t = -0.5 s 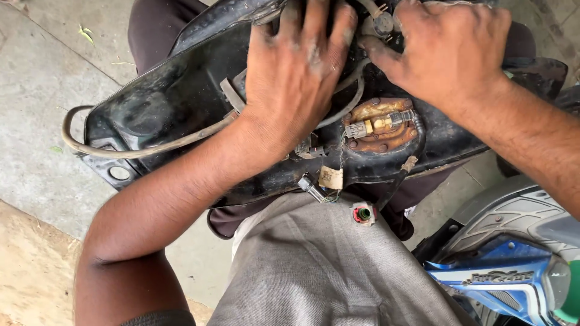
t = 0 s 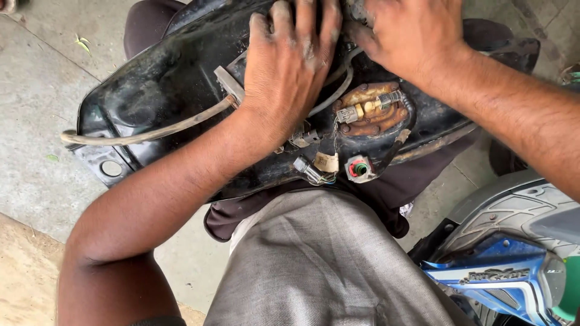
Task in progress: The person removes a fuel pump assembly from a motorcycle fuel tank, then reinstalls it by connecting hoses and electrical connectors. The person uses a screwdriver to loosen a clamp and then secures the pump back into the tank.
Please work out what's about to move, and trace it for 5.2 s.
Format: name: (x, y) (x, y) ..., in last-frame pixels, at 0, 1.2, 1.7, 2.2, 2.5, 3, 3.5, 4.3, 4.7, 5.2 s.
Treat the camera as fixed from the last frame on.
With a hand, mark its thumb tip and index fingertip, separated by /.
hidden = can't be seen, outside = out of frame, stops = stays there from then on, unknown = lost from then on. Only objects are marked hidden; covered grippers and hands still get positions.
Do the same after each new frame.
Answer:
black motorcycle fuel tank: (317, 113) (333, 98) (359, 64) (322, 95) (277, 94) (255, 111) (236, 112) (184, 111) (201, 95) (269, 82)
cylindrical fuel pump with hose: (245, 74) (249, 76) (269, 69) (287, 63) (247, 64) (265, 68) (289, 11) (247, 46) (254, 24) (246, 10)
left hand: (314, 48)/outside (327, 55)/(345, 5) (329, 50)/outside (165, 146)/(152, 127) (261, 204)/(235, 181) (237, 202)/(224, 172) (165, 167)/(154, 158) (83, 152)/(78, 128) (126, 165)/(116, 149) (215, 183)/(209, 179)
right hand: (358, 32)/(375, 8) (366, 38)/(389, 28) (534, 120)/(509, 72) (542, 95)/(516, 97) unknown

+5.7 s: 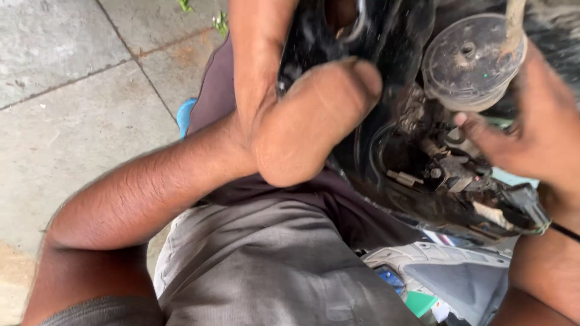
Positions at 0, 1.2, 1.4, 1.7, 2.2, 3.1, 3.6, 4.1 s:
black motorcycle fuel tank: (408, 118) (415, 118) (398, 123) (368, 107) (383, 107) (403, 65) (399, 95) (404, 116)
cylindrical fuel pump with hose: (472, 63) (482, 60) (451, 59) (400, 48) (406, 52) outside (406, 39) (386, 68)
left hand: (216, 146)/(209, 144) (338, 90)/(306, 77) (269, 123)/(239, 40) (211, 142)/(141, 61) (203, 119)/(152, 49) (192, 77)/outside (218, 53)/outside (133, 66)/outside
right hand: (446, 114)/(491, 30) (465, 104)/(528, 53) (440, 100)/(502, 45) (404, 90)/(442, 16) (407, 93)/(450, 12) unknown

